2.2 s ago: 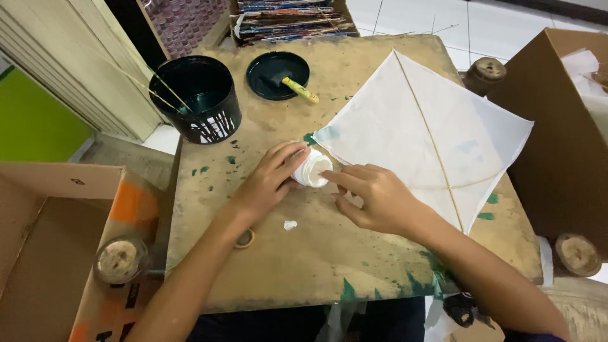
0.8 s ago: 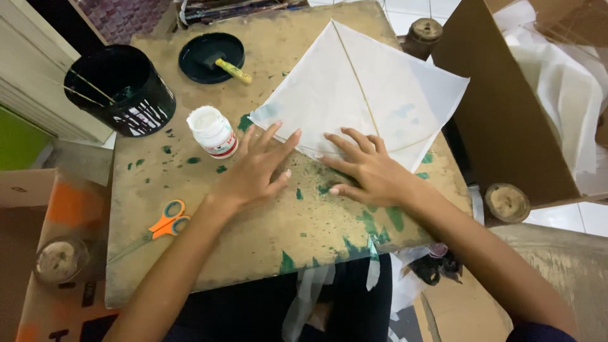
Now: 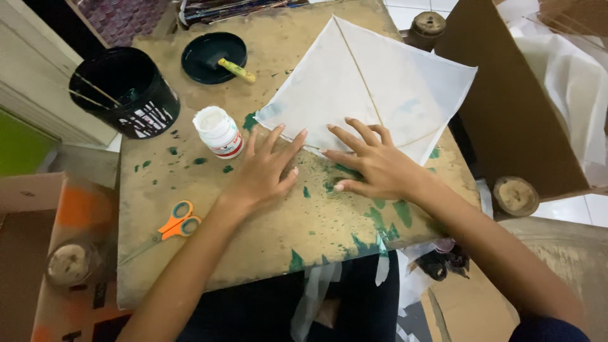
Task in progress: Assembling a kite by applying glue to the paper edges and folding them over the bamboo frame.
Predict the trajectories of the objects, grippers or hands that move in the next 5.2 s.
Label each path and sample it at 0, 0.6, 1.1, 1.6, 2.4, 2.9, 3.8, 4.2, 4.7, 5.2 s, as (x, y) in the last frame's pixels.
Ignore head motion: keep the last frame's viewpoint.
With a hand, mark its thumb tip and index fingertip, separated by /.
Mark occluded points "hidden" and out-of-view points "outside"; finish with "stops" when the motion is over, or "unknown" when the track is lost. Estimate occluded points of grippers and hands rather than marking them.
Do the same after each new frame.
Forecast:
white paper kite with bamboo frame: (366, 93) (365, 94) (366, 95) (366, 94) (358, 95) (355, 94) (347, 89) stops
left hand: (292, 172)/(304, 136) (307, 182)/(303, 133) (309, 181)/(305, 134) (308, 177)/(298, 126) (320, 192)/(324, 143) (319, 186)/(318, 138) (259, 152)/(259, 124) (196, 142)/(182, 113) (222, 149)/(196, 114) (217, 158)/(202, 125)
right hand: (336, 187)/(328, 154) (364, 193)/(354, 162) (349, 189)/(335, 158) (378, 187)/(363, 158) (361, 195)/(348, 167) (365, 212)/(358, 179) (323, 154)/(305, 120) (250, 143)/(224, 114) (241, 146)/(209, 118) (241, 153)/(217, 135)

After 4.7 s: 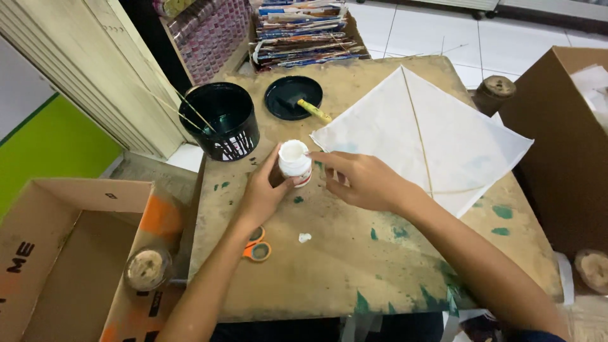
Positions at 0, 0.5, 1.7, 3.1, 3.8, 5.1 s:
white glue jar with red label: (295, 162) (300, 172) (304, 175) (279, 163) stops
left hand: (306, 180)/(284, 145) (300, 187)/(294, 156) (298, 190)/(299, 160) (401, 214)/(411, 200) (406, 218)/(415, 194) (405, 219)/(417, 192)
right hand: (334, 181)/(309, 152) (334, 188)/(315, 168) (337, 195)/(316, 178) (460, 241)/(448, 216) (453, 270)/(445, 235) (462, 256)/(449, 229)

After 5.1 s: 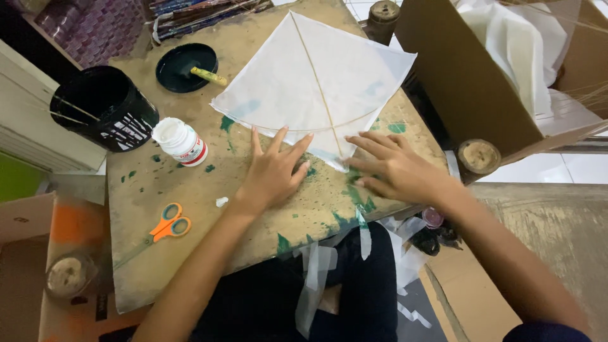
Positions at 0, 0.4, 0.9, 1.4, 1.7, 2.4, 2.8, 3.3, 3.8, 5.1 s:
white paper kite with bamboo frame: (317, 85) (319, 84) (318, 83) (315, 78) (313, 76) (316, 76) (304, 84) (306, 87) (303, 84) (301, 88)
left hand: (307, 163)/(313, 136) (313, 156)/(318, 133) (321, 155)/(319, 132) (317, 154)/(316, 134) (317, 147)/(317, 135) (312, 133)/(315, 126) (318, 135)/(328, 128) (313, 139)/(331, 128) (298, 145)/(322, 131) (285, 145)/(277, 145)
right hand: (357, 182)/(344, 162) (349, 169)/(339, 148) (344, 170)/(339, 142) (351, 159)/(347, 128) (352, 157)/(349, 129) (352, 158)/(342, 129) (366, 158)/(355, 124) (369, 157)/(357, 124) (362, 146)/(349, 115) (334, 143)/(327, 116)

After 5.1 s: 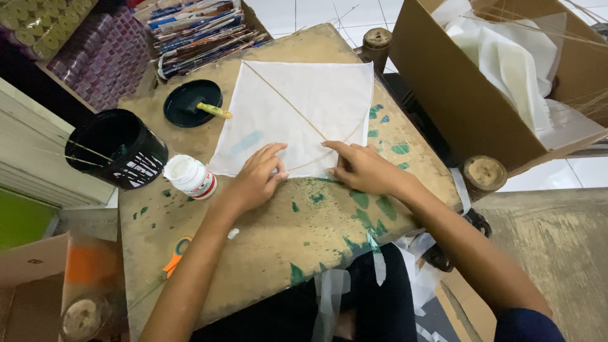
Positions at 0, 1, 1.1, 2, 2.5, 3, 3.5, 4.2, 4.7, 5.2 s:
left hand: (286, 175)/(278, 176) (311, 184)/(315, 167) (316, 182)/(321, 166) (331, 179)/(333, 165) (338, 180)/(336, 166) (334, 171)/(334, 166) (331, 167)/(336, 159) (330, 164)/(338, 153) (339, 171)/(342, 151) (339, 171)/(341, 149)
right hand: (335, 171)/(326, 144) (357, 190)/(343, 161) (362, 193)/(347, 163) (361, 185)/(354, 153) (360, 173)/(354, 149) (357, 178)/(353, 148) stops

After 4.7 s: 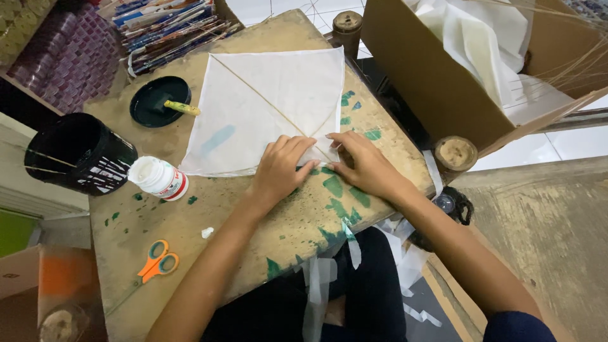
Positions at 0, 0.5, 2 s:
left hand: (315, 163)/(316, 142) (314, 162)/(314, 140) (261, 177)/(263, 159)
right hand: (333, 168)/(327, 139) (333, 168)/(328, 137) (285, 163)/(272, 144)

